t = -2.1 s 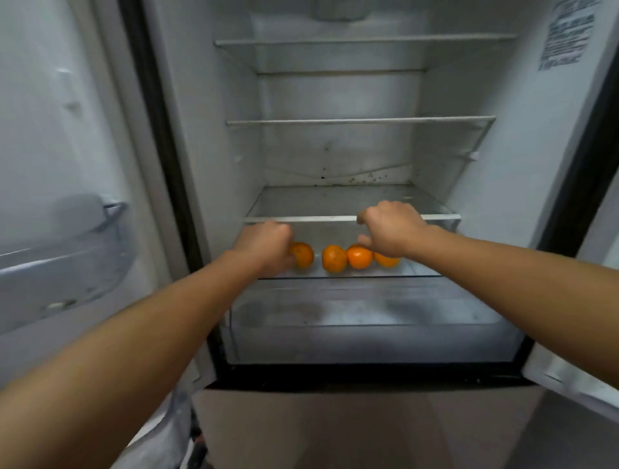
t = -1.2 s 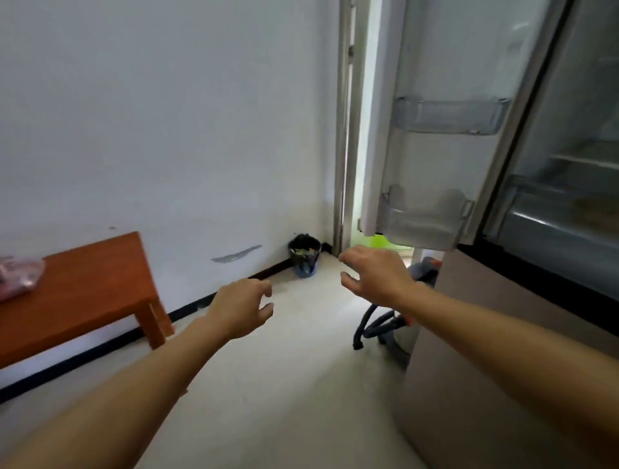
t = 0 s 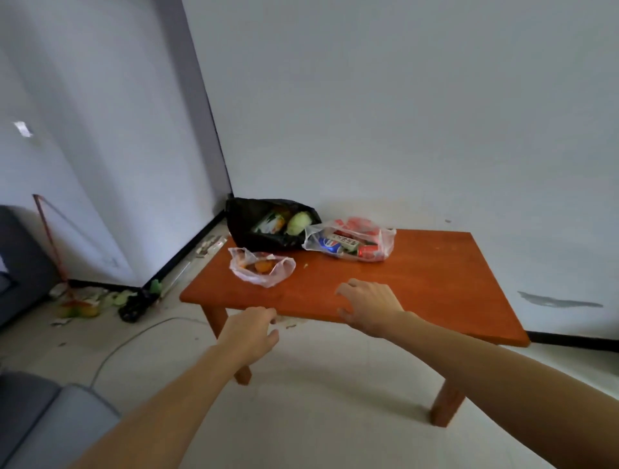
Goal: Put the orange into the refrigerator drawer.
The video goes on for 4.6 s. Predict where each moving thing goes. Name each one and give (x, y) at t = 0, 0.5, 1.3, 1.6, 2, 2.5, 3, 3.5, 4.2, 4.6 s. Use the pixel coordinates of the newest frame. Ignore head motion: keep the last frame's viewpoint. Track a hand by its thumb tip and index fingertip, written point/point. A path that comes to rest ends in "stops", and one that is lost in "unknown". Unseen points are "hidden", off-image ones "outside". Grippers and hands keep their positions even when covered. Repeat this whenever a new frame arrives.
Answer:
bright orange: (246, 265) (246, 265) (246, 265) (238, 264) (245, 273) (239, 269) (237, 270) (235, 243) (293, 289) (397, 386)
brownish orange: (263, 266) (263, 266) (263, 266) (261, 263) (264, 270) (265, 272) (260, 273) (258, 263) (304, 308) (416, 455)
left hand: (282, 327)/(279, 318) (220, 268)/(219, 268) (242, 265)/(246, 267) (238, 262)/(245, 255) (237, 269)/(253, 260) (238, 264)/(247, 258) (227, 268)/(243, 255) (231, 241)/(235, 228) (274, 292)/(294, 276) (369, 380)/(406, 379)
right hand: (335, 304)/(334, 289) (259, 255)/(259, 247) (262, 259)/(254, 256) (257, 261)/(258, 255) (256, 269)/(262, 257) (254, 274)/(268, 261) (248, 273)/(264, 261) (244, 265)/(261, 254) (284, 311)/(308, 289) (384, 452)/(429, 430)

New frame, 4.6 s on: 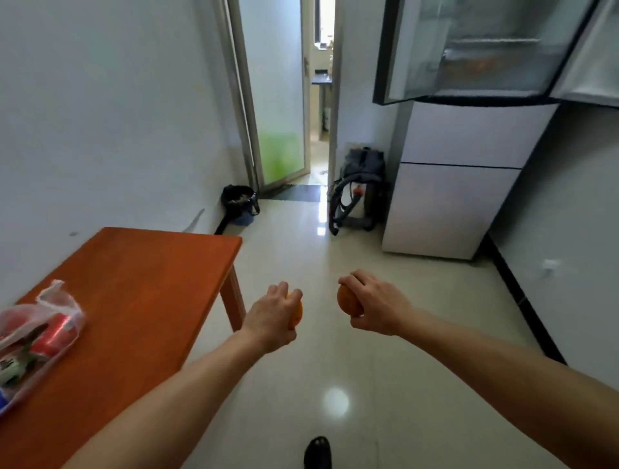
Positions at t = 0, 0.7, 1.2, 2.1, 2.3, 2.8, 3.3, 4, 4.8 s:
bright orange: (293, 311) (428, 177) (468, 104) (472, 45) (467, 58) (460, 68) (464, 61) (470, 52) (470, 52)
brownish orange: (350, 300) (479, 177) (513, 95) (506, 28) (491, 50) (485, 61) (507, 33) stops
clear plastic refrigerator drawer: (488, 73) (488, 73) (488, 73) (488, 73) (488, 73) (488, 73) (488, 73) (486, 66) (475, 65)
left hand: (294, 330)/(300, 293) (426, 190)/(433, 172) (468, 114)/(475, 95) (471, 52)/(472, 39) (465, 65)/(467, 57) (460, 71)/(459, 64) (491, 42)/(478, 50) (484, 35)/(472, 47) (469, 39)/(462, 45)
right hand: (354, 320)/(341, 282) (473, 198)/(475, 175) (502, 115)/(509, 93) (502, 44)/(501, 30) (489, 63)/(484, 56) (481, 70)/(476, 62) (503, 40)/(507, 47) (506, 34)/(506, 43) (494, 38)/(492, 44)

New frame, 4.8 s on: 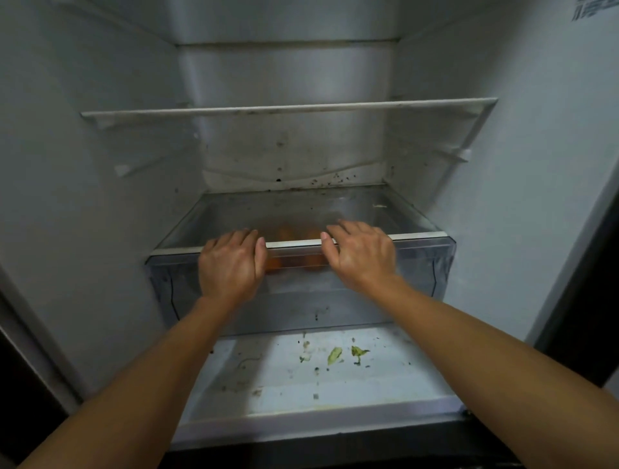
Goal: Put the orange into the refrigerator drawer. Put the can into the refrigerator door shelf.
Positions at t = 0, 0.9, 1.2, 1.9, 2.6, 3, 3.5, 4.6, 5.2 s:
clear plastic refrigerator drawer: (305, 287) (313, 300) stops
left hand: (258, 242)/(252, 246) outside unknown
right hand: (326, 236)/(334, 238) (255, 433)/(283, 423) outside unknown

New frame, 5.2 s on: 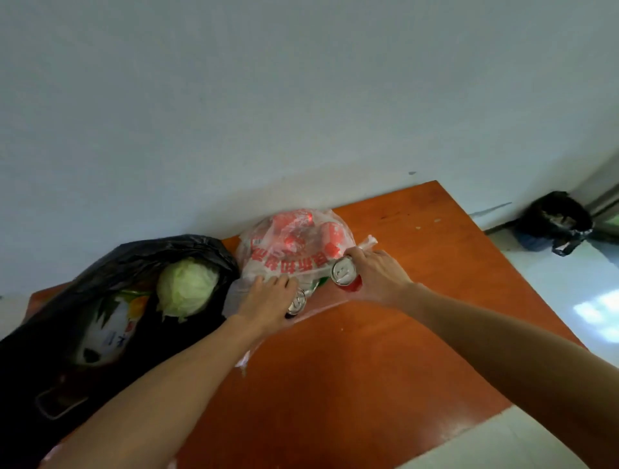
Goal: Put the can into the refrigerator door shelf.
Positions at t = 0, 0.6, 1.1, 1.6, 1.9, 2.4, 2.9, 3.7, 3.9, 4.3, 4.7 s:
blue Pepsi can: (287, 303) (531, 364) outside hidden hidden hidden hidden hidden hidden hidden hidden
red cola can: (347, 276) outside hidden hidden hidden hidden hidden hidden hidden hidden hidden
left hand: (302, 313)/(296, 281) (513, 375)/(529, 314) outside unknown
right hand: (338, 292)/(347, 256) outside unknown

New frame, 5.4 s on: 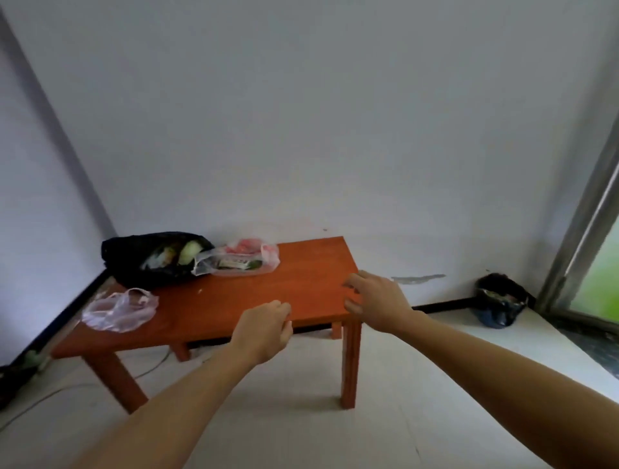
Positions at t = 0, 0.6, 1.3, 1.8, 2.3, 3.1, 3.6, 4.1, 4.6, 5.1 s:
green and white food packet: (239, 263) (239, 263) (239, 263) (239, 263) (247, 263) (243, 262) (230, 254) (223, 219) (271, 204) (396, 267)
red cola can: hidden hidden (269, 254) (269, 254) (265, 259) (262, 264) (256, 262) (253, 231) (298, 216) (443, 296)
left hand: (293, 317)/(288, 318) (228, 271)/(227, 272) (222, 249)/(224, 249) (233, 250)/(237, 248) (237, 265)/(245, 256) (240, 266)/(242, 255) (232, 259)/(231, 248) (227, 223)/(219, 218) (268, 210)/(270, 202) (386, 272)/(395, 259)
right hand: (343, 295)/(340, 281) (262, 260)/(261, 253) (242, 250)/(245, 251) (253, 254)/(249, 248) (269, 251)/(263, 243) (256, 259)/(254, 253) (254, 260)/(251, 249) (240, 229)/(253, 221) (280, 214)/(296, 200) (409, 290)/(440, 275)

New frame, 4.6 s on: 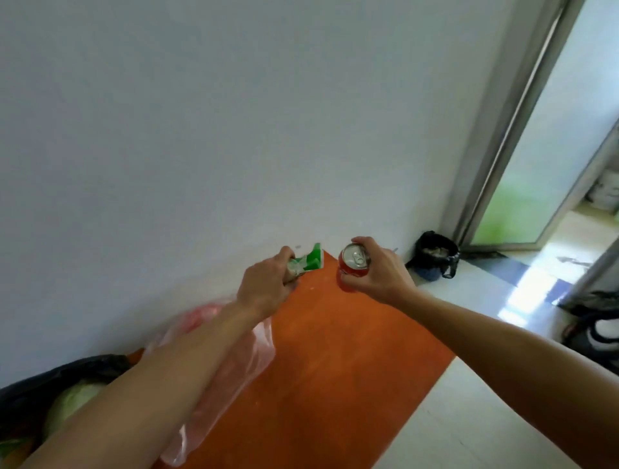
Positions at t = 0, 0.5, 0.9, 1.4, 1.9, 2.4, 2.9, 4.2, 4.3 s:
green and white food packet: (304, 263) outside outside outside hidden hidden hidden hidden hidden
red cola can: (353, 266) outside outside hidden hidden hidden hidden hidden hidden
left hand: (301, 276)/(294, 257) outside outside outside unknown
right hand: (339, 280)/(352, 241) outside outside unknown

